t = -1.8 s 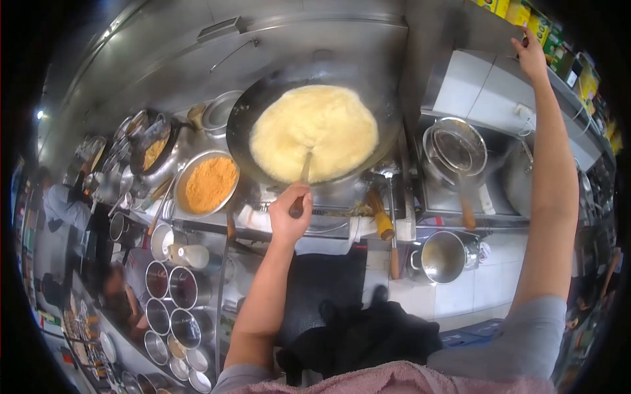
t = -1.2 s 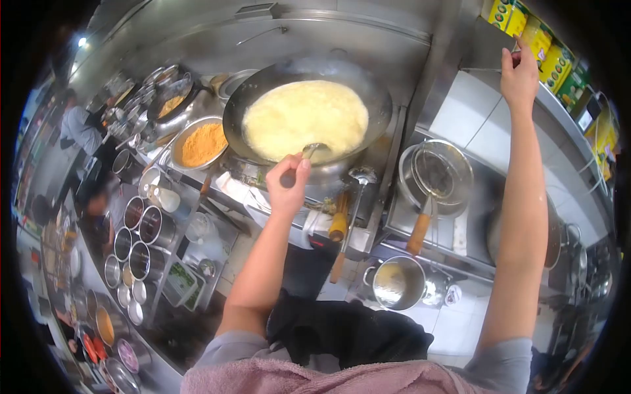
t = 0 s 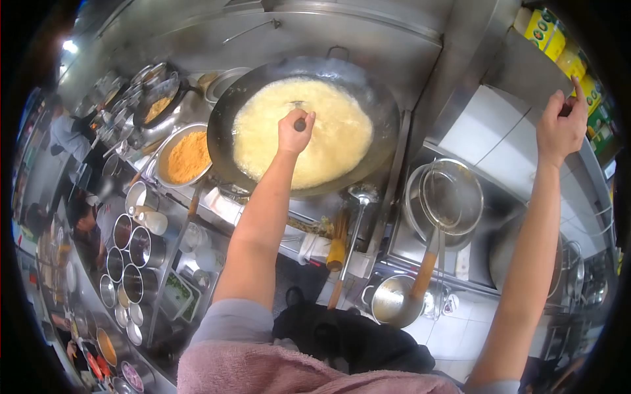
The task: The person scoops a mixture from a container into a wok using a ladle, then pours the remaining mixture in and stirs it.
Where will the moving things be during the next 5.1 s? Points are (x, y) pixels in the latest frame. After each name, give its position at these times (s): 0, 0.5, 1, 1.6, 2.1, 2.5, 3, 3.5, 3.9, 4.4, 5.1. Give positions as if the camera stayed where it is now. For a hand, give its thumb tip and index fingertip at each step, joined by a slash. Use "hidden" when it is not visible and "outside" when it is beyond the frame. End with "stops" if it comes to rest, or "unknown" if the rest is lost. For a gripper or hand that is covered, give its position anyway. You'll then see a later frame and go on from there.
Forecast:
metal ladle with dark wooden handle: (299, 113) (293, 168) (299, 224) (249, 200) (262, 134) (288, 110) (295, 138) (296, 184) (306, 216) (306, 189) (325, 108)
left hand: (314, 116)/(308, 120) (310, 173)/(305, 177) (314, 233)/(309, 240) (265, 218)/(259, 225) (279, 154)/(274, 153) (306, 136)/(300, 132) (306, 161)/(300, 158) (305, 197)/(296, 192) (311, 225)/(298, 213) (291, 184)/(295, 192) (328, 114)/(324, 114)
right hand: (559, 91)/(570, 78) (560, 94)/(567, 76) (561, 95)/(567, 74) (565, 100)/(571, 79) (566, 97)/(572, 79) (563, 93)/(572, 79) (560, 91)/(568, 77) (565, 98)/(577, 81) (568, 108)/(572, 90) (565, 100)/(572, 85) (562, 88)/(571, 81)

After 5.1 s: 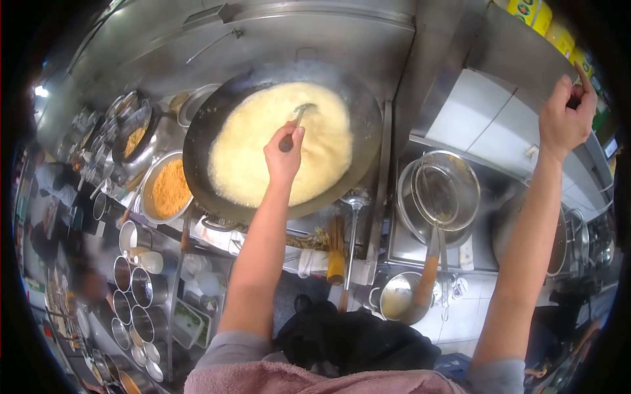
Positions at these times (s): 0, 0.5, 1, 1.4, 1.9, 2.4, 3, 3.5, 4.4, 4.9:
metal ladle with dark wooden handle: (297, 122) (285, 140) (281, 202) (274, 253) (239, 289) (226, 183) (259, 124) (275, 161) (273, 269) (296, 215)
left hand: (302, 130)/(297, 129) (294, 149)/(292, 150) (291, 214)/(290, 213) (272, 262)/(273, 260) (248, 306)/(246, 305) (254, 202)/(247, 200) (286, 145)/(278, 144) (297, 174)/(291, 176) (271, 287)/(267, 283) (291, 228)/(290, 226)

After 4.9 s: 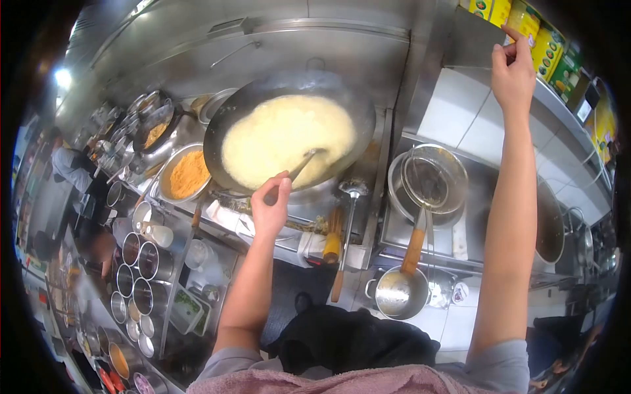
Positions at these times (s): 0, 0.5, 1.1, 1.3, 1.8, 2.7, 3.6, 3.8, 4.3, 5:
metal ladle with dark wooden handle: (294, 172) (311, 136) (286, 117) (275, 128) (268, 165) (244, 203) (257, 133) (265, 119) (276, 127) (264, 194)
left hand: (288, 180)/(289, 183) (319, 146)/(315, 146) (302, 128)/(297, 130) (287, 140)/(283, 142) (280, 178)/(276, 180) (252, 216)/(248, 214) (277, 150)/(270, 149) (284, 135)/(278, 135) (291, 141)/(285, 142) (268, 209)/(263, 206)
right hand: (497, 45)/(502, 30) (497, 42)/(503, 30) (497, 41)/(506, 30) (497, 41)/(506, 30) (499, 45)/(504, 29) (502, 48)/(504, 29) (512, 49)/(524, 58) (512, 49)/(522, 60) (499, 42)/(510, 33) (498, 44)/(502, 28)

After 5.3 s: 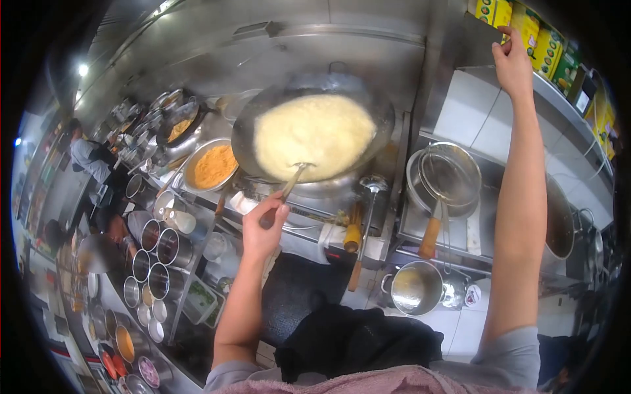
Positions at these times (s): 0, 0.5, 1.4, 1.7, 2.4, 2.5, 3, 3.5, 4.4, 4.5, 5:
metal ladle with dark wooden handle: (288, 189) (305, 168) (330, 119) (321, 111) (298, 143) (298, 149) (301, 170) (296, 183) (268, 143) (272, 136) (293, 111)
left hand: (286, 207)/(282, 206) (290, 178)/(292, 183) (336, 129)/(333, 129) (337, 126)/(333, 125) (313, 156)/(307, 157) (312, 162)/(305, 163) (312, 187)/(307, 187) (299, 206)/(295, 206) (279, 155)/(273, 154) (284, 147)/(278, 147) (306, 124)/(301, 124)

